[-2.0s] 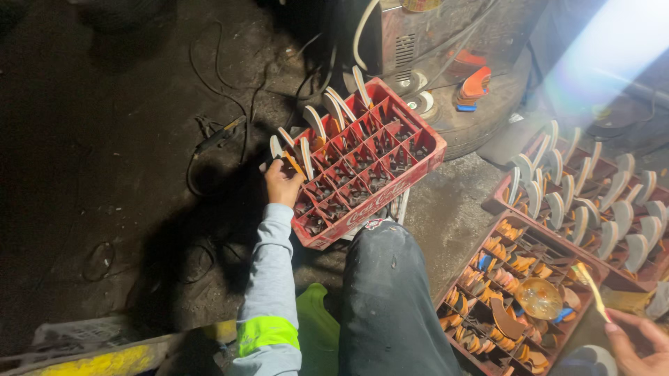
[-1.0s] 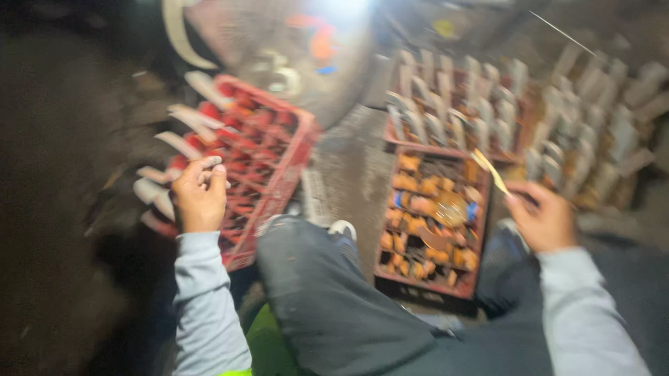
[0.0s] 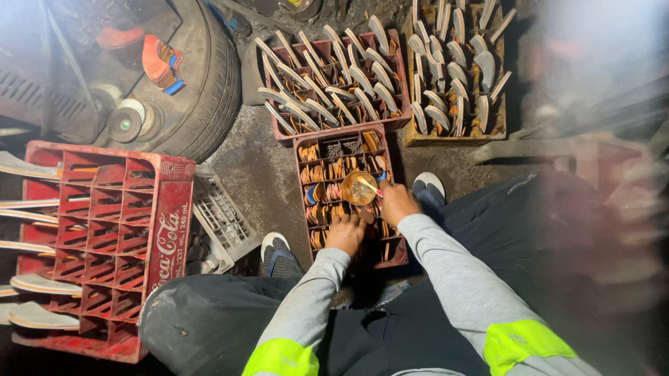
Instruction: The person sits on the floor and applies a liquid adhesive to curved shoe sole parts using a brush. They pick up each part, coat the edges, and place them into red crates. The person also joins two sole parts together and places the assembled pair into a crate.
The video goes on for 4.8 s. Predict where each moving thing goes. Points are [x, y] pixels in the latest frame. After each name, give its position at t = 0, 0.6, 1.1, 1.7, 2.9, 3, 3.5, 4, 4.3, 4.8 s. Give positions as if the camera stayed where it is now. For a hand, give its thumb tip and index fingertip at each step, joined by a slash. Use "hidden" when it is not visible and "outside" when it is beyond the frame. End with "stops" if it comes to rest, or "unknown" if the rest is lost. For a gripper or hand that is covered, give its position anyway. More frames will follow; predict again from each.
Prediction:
glue brush (cream toothbrush with red grip): [372, 188] [368, 192] [367, 201] [366, 188] [367, 191] [368, 182] [354, 200] [362, 182] [359, 186] [371, 181]
left hand: [359, 228]/[361, 220] [360, 224]/[360, 208] [359, 224]/[362, 205] [358, 224]/[364, 202] [357, 220]/[363, 202] [354, 220]/[360, 202] [312, 206]/[323, 190] [314, 215]/[323, 196] [309, 214]/[316, 194] [300, 211]/[310, 191]
right hand: [386, 205]/[385, 191] [381, 207]/[378, 188] [383, 209]/[377, 200] [380, 200]/[372, 186] [378, 196]/[377, 191] [388, 189]/[386, 189] [384, 211]/[373, 201] [387, 202]/[375, 194] [385, 203]/[375, 197] [394, 200]/[386, 193]

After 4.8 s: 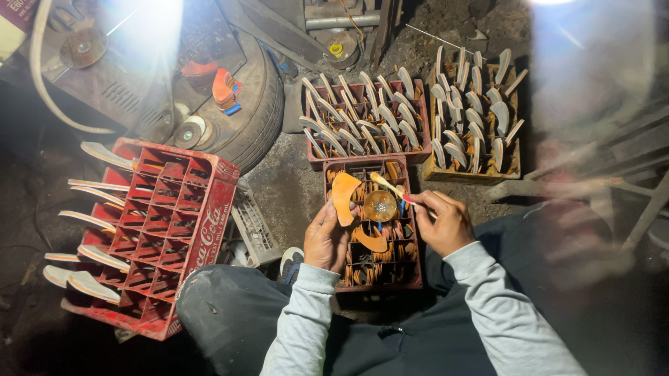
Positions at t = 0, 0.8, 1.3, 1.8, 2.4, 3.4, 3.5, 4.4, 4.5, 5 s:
glue brush (cream toothbrush with red grip): [396, 190] [389, 197] [395, 188] [393, 191] [397, 192] [383, 210] [383, 208] [382, 214] [382, 214] [386, 196]
curved orange sole piece: [343, 196] [348, 202] [349, 201] [340, 197] [352, 204] [311, 197] [311, 198] [320, 201] [322, 201] [335, 203]
left hand: [330, 209]/[340, 194] [331, 206]/[344, 199] [334, 210]/[344, 198] [326, 209]/[337, 195] [360, 217]/[352, 190] [306, 208]/[307, 202] [307, 208]/[307, 201] [317, 211]/[317, 202] [318, 212]/[318, 204] [330, 211]/[333, 206]
right hand: [416, 208]/[409, 201] [415, 210]/[404, 202] [413, 204]/[405, 197] [414, 207]/[406, 201] [386, 216]/[380, 214] [399, 219]/[395, 212] [396, 221]/[396, 211] [390, 220]/[395, 219] [393, 214]/[396, 221] [407, 205]/[401, 208]

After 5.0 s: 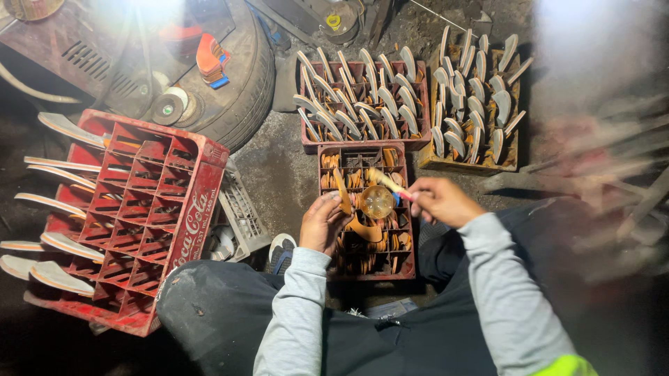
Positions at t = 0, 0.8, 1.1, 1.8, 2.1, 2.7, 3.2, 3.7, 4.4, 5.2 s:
glue brush (cream toothbrush with red grip): [394, 187] [406, 205] [422, 185] [398, 215] [429, 185] [418, 193] [402, 201] [408, 200] [439, 159] [414, 155]
curved orange sole piece: [342, 192] [368, 206] [371, 212] [356, 201] [365, 207] [369, 211] [373, 218] [368, 214] [371, 202] [98, 246]
left hand: [336, 201]/[339, 196] [347, 206]/[364, 198] [350, 208]/[368, 200] [337, 200]/[356, 195] [345, 205]/[363, 199] [349, 208]/[371, 202] [354, 213]/[374, 206] [350, 209]/[370, 203] [358, 209]/[370, 195] [98, 252]/[110, 256]
right hand: [416, 198]/[409, 201] [424, 213]/[422, 208] [438, 194]/[439, 189] [417, 223]/[418, 219] [444, 196]/[446, 191] [431, 202]/[429, 199] [414, 208]/[413, 205] [421, 205]/[422, 202] [451, 181]/[452, 178] [432, 171]/[434, 173]

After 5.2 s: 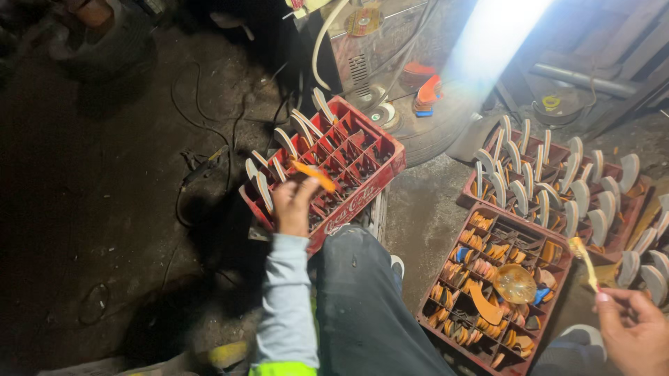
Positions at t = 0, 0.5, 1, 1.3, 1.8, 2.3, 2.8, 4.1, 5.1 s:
glue brush (cream toothbrush with red grip): [589, 267] [576, 264] [570, 265] [570, 267] [567, 270] [568, 271] [562, 277] [585, 272] [603, 272]
left hand: [314, 180]/[314, 187] [300, 161]/[294, 163] [301, 161]/[290, 154] [302, 164]/[294, 157] [301, 169]/[294, 163] [324, 194]/[326, 194] [362, 227]/[358, 220] [368, 235]/[363, 235] [361, 271]/[363, 269]
right hand: [603, 295]/[603, 298] [591, 293]/[595, 292] [585, 293]/[589, 290] [585, 294]/[589, 291] [584, 298]/[587, 295] [583, 301]/[583, 299] [582, 301]/[577, 289] [595, 299]/[596, 285] [615, 305]/[615, 290]

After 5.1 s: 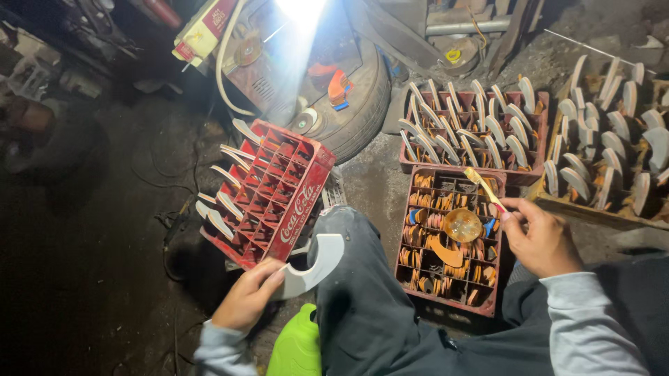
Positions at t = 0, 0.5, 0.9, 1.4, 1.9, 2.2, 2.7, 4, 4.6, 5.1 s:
glue brush (cream toothbrush with red grip): [488, 191] [480, 202] [481, 205] [482, 215] [478, 234] [472, 237] [474, 242] [499, 239] [555, 182] [487, 212]
curved grey-white layered sole piece: [317, 269] [330, 261] [352, 364] [365, 246] [422, 187] [435, 184] [448, 220] [447, 242] [448, 230] [453, 223]
left hand: [288, 272]/[294, 269] [323, 296]/[315, 264] [313, 374]/[331, 350] [341, 258]/[371, 258] [417, 194]/[427, 192] [428, 199]/[435, 194] [451, 232]/[447, 224] [450, 246]/[448, 244] [445, 234]/[450, 234] [437, 233]/[459, 234]
right hand: [505, 215]/[503, 202] [497, 223]/[496, 211] [496, 222]/[495, 210] [499, 232]/[498, 224] [490, 252]/[491, 242] [485, 255]/[479, 237] [483, 252]/[484, 244] [521, 243]/[518, 244] [576, 213]/[566, 204] [509, 227]/[504, 220]

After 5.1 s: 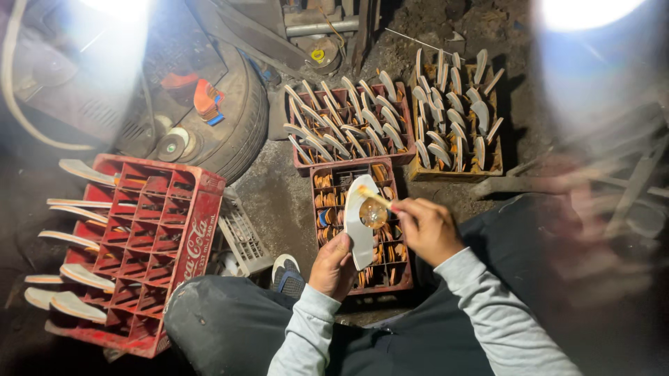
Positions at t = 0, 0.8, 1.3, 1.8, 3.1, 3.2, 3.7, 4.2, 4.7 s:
glue brush (cream toothbrush with red grip): [382, 201] [394, 185] [374, 202] [383, 202] [376, 217] [379, 225] [371, 220] [375, 208] [379, 201]
right hand: [403, 210]/[397, 203] [405, 203]/[398, 195] [399, 215]/[393, 206] [398, 217]/[391, 206] [405, 225]/[395, 216] [405, 227]/[395, 219] [399, 226]/[390, 219] [397, 219]/[390, 210] [401, 211]/[395, 202]

